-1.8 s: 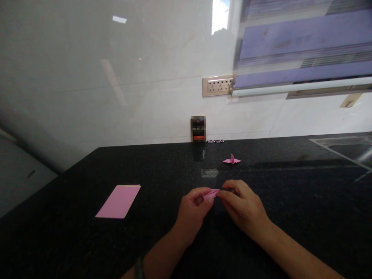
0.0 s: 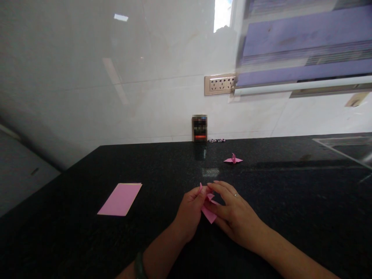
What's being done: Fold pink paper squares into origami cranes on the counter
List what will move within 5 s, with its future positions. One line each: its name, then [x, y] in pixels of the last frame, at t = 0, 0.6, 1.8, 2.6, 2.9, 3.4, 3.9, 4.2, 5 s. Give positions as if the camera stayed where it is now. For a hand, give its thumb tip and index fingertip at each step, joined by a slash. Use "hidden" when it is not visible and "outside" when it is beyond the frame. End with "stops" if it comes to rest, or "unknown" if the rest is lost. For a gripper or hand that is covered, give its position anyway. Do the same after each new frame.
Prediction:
partly folded pink origami paper: [209, 208] [213, 203] [216, 209] [215, 201] [214, 203] [214, 204] [221, 196] [220, 199] [218, 193]
left hand: [206, 189]/[215, 187] [217, 197]/[222, 193] [218, 207]/[208, 183] [219, 203]/[223, 206] [218, 201]/[223, 208] [214, 200]/[217, 205] [209, 189]/[211, 189] [214, 194]/[224, 202] [217, 198]/[221, 202]
right hand: [217, 213]/[206, 204] [220, 207]/[212, 205] [219, 199]/[216, 204] [222, 202]/[215, 202] [220, 200]/[213, 200] [219, 205]/[209, 201] [222, 191]/[223, 202] [219, 194]/[217, 194] [222, 193]/[218, 196]

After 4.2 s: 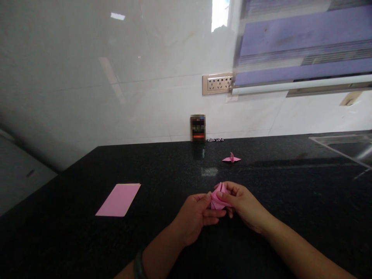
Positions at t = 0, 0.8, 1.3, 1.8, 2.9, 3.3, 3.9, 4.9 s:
partly folded pink origami paper: [219, 198] [217, 191] [214, 192] [213, 191] [215, 193] [217, 198] [219, 204] [217, 204]
left hand: [213, 193]/[223, 200] [216, 197]/[220, 201] [213, 196]/[217, 204] [212, 198]/[217, 199] [208, 189]/[217, 196] [213, 193]/[219, 201] [215, 196]/[219, 209] [215, 197]/[220, 200]
right hand: [217, 192]/[216, 192] [221, 191]/[217, 195] [219, 201]/[212, 199] [217, 204]/[209, 195] [221, 193]/[212, 205] [220, 195]/[217, 196] [216, 202]/[214, 200] [217, 193]/[218, 198]

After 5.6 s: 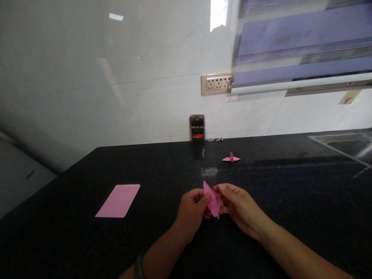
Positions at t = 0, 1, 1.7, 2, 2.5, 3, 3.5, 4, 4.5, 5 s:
partly folded pink origami paper: [212, 200] [212, 202] [213, 203] [214, 205] [218, 209] [213, 202] [212, 195] [218, 197] [215, 192] [212, 190]
left hand: [211, 194]/[213, 200] [210, 200]/[211, 209] [214, 197]/[216, 203] [213, 197]/[214, 203] [214, 194]/[214, 207] [207, 190]/[210, 197] [207, 191]/[206, 193] [215, 197]/[219, 202] [210, 193]/[214, 197] [209, 191]/[210, 194]
right hand: [220, 188]/[214, 192] [219, 199]/[216, 208] [216, 192]/[215, 203] [215, 195]/[216, 205] [216, 197]/[218, 207] [216, 195]/[214, 196] [219, 198]/[216, 197] [225, 197]/[217, 196] [224, 189]/[218, 188] [223, 188]/[219, 183]

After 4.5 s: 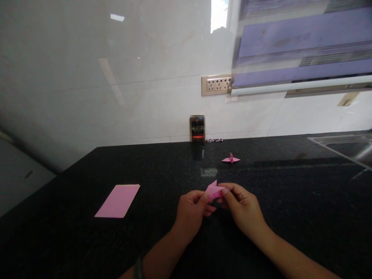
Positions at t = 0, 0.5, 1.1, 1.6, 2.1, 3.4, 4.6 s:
partly folded pink origami paper: [214, 192] [212, 191] [213, 197] [211, 199] [212, 197] [212, 195] [214, 207]
left hand: [210, 194]/[213, 198] [209, 192]/[209, 195] [211, 192]/[212, 191] [215, 195]/[215, 193] [213, 202]/[218, 198] [212, 201]/[216, 199] [215, 195]/[221, 206]
right hand: [224, 190]/[218, 188] [222, 188]/[219, 183] [216, 195]/[214, 199] [215, 195]/[212, 197] [219, 197]/[215, 199] [224, 192]/[220, 198] [215, 196]/[214, 200]

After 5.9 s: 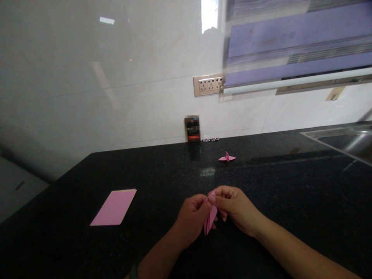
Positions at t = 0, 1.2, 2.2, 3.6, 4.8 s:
right hand: [210, 196]/[211, 202] [211, 198]/[216, 206] [213, 197]/[207, 197] [212, 197]/[220, 206] [211, 200]/[206, 200]

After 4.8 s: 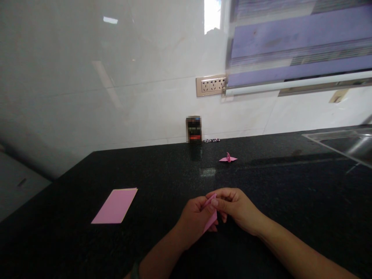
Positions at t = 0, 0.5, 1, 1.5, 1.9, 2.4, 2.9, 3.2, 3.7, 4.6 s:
left hand: [217, 201]/[220, 211] [211, 197]/[221, 205] [213, 199]/[223, 207] [215, 201]/[223, 213] [215, 201]/[223, 214] [212, 196]/[220, 208] [211, 195]/[221, 210] [212, 196]/[221, 212] [212, 198]/[218, 209] [217, 203]/[217, 197]
right hand: [212, 200]/[207, 200] [214, 194]/[213, 201] [212, 197]/[212, 199] [212, 198]/[213, 203] [215, 193]/[216, 206] [218, 189]/[208, 194] [217, 193]/[208, 193] [217, 194]/[209, 194] [215, 192]/[208, 193] [217, 190]/[217, 198]

